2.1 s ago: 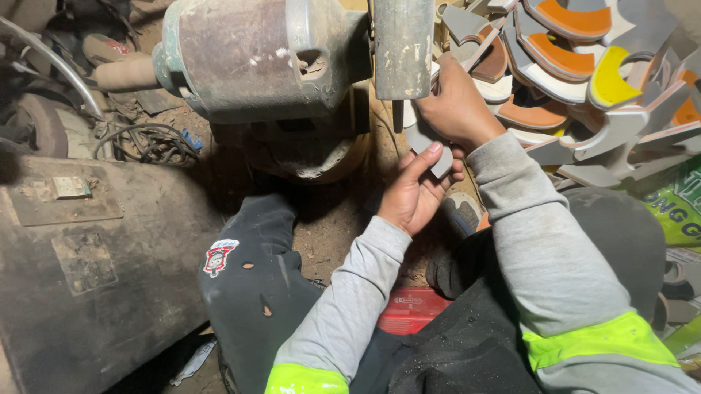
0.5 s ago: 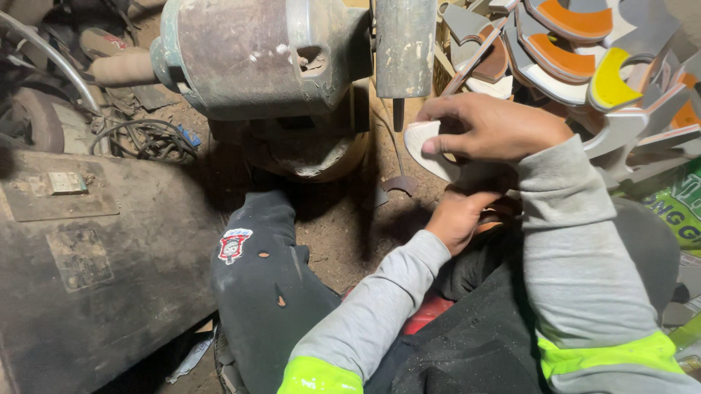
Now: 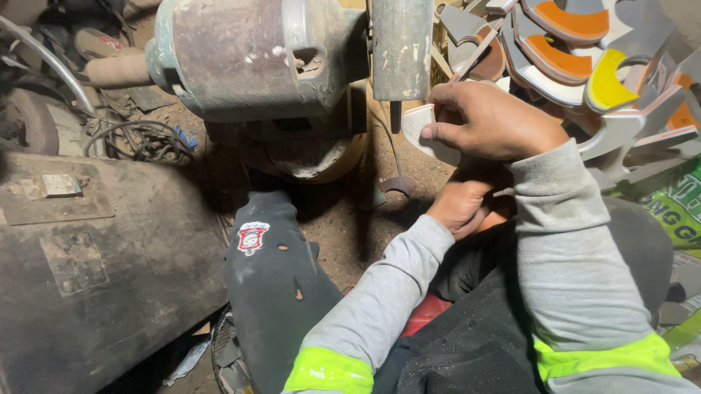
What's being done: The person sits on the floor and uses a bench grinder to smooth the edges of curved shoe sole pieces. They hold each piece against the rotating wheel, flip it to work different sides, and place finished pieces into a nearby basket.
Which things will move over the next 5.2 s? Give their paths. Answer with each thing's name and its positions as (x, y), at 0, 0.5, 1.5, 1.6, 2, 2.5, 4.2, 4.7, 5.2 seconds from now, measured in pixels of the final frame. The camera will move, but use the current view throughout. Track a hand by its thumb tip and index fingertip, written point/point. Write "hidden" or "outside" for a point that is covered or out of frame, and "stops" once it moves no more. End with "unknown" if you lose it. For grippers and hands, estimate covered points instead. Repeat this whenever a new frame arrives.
curved gray and white sole piece with orange stripe: (451, 156) (445, 141) (422, 126) (422, 123) (426, 128) (447, 159) hidden hidden hidden
left hand: (501, 180)/(510, 166) (512, 166)/(519, 158) (429, 141)/(431, 144) (427, 139)/(433, 140) (452, 161)/(465, 148) (479, 188)/(479, 194) unknown
right hand: (426, 134)/(429, 103) (431, 125)/(453, 110) (426, 62)/(440, 59) (419, 60)/(440, 56) (417, 84)/(427, 66) (454, 144)/(442, 125) unknown

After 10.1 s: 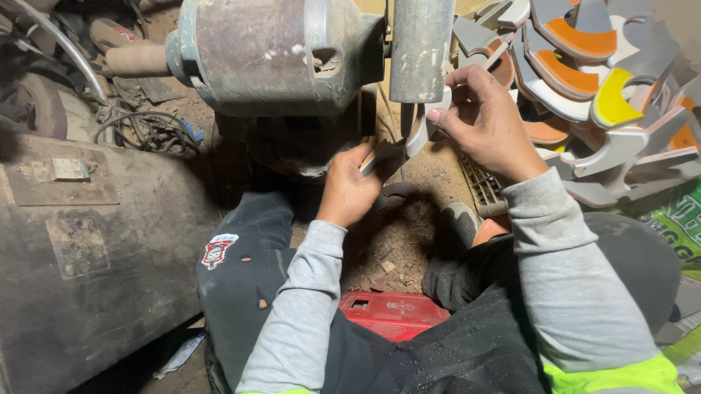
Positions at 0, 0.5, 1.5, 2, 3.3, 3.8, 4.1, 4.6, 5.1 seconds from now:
curved gray and white sole piece with orange stripe: (411, 142) (395, 165) (393, 157) (394, 159) (411, 145) (393, 161) (394, 148) (411, 150) (409, 149)
left hand: (378, 169)/(387, 153) (368, 178)/(361, 173) (371, 165)/(370, 160) (370, 159)/(373, 155) (386, 160)/(394, 147) (370, 169)/(372, 154) (367, 181)/(373, 155) (392, 181)/(396, 163) (405, 169)/(408, 154)
right hand: (432, 113)/(444, 89) (420, 151)/(429, 136) (424, 130)/(433, 117) (432, 127)/(439, 118) (445, 108)/(453, 85) (431, 139)/(436, 123) (438, 154)/(436, 128) (447, 123)/(450, 92) (432, 119)/(448, 74)

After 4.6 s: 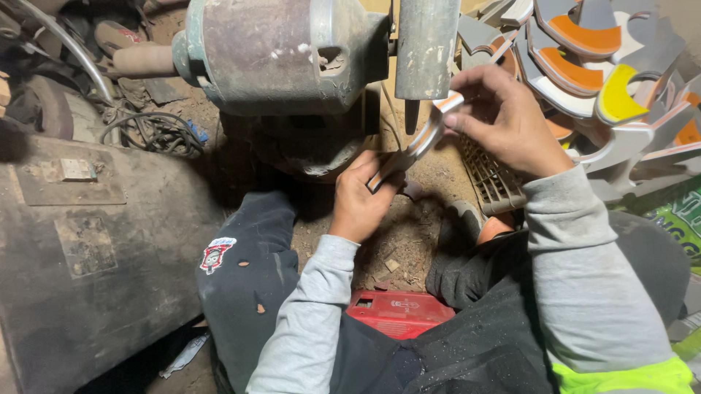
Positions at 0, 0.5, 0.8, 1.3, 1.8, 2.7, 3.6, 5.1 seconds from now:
curved gray and white sole piece with orange stripe: (414, 149) (413, 147) (410, 150) (401, 159) (403, 154) (409, 146) (397, 159) (398, 158)
left hand: (396, 180)/(399, 162) (408, 168)/(411, 153) (398, 168)/(398, 156) (376, 175)/(382, 164) (378, 191)/(384, 168) (376, 151)/(380, 141) (375, 159)/(371, 144) (375, 160)/(376, 148)
right hand: (451, 121)/(454, 90) (435, 117)/(452, 72) (432, 120)/(449, 80) (422, 139)/(441, 110) (435, 151)/(439, 121) (445, 108)/(445, 110) (438, 153)/(439, 144) (440, 155)/(447, 149)

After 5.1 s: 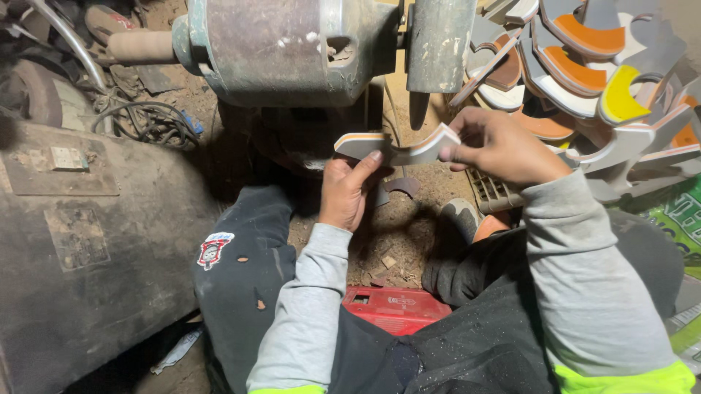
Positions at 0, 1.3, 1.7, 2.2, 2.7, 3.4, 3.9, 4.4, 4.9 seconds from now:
curved gray and white sole piece with orange stripe: (399, 155) (400, 157) (392, 153) (418, 139) (407, 145) (405, 145) (413, 138) (386, 156) (413, 140)
left hand: (376, 157)/(377, 145) (371, 158)/(381, 157) (375, 160)/(372, 144) (399, 150)/(412, 146) (382, 156)/(396, 154) (388, 154)/(390, 141) (395, 148)/(404, 142) (370, 161)/(375, 152) (390, 148)/(405, 150)
right hand: (442, 153)/(448, 147) (433, 126)/(444, 131) (431, 162)/(439, 147) (461, 94)/(468, 95) (443, 109)/(455, 114) (451, 133)/(455, 119) (453, 105)/(461, 94) (429, 154)/(433, 146) (460, 110)/(461, 110)

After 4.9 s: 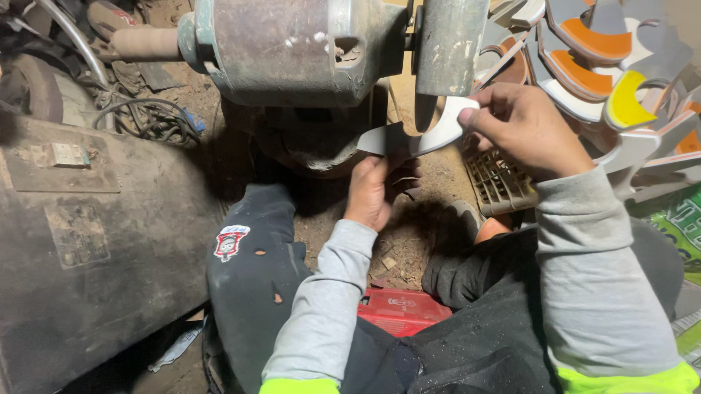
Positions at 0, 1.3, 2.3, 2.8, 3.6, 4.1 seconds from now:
curved gray and white sole piece with orange stripe: (416, 143) (390, 159) (399, 158) (393, 156) (396, 164) (398, 164)
left hand: (393, 152)/(408, 153) (367, 154)/(368, 160) (378, 161)/(387, 156) (379, 159)/(379, 145) (375, 160)/(385, 158) (377, 163)/(385, 156)
right hand: (464, 115)/(465, 114) (431, 157)/(437, 151) (439, 133)/(446, 138) (441, 160)/(442, 153) (435, 151)/(444, 153) (439, 153)/(447, 153)

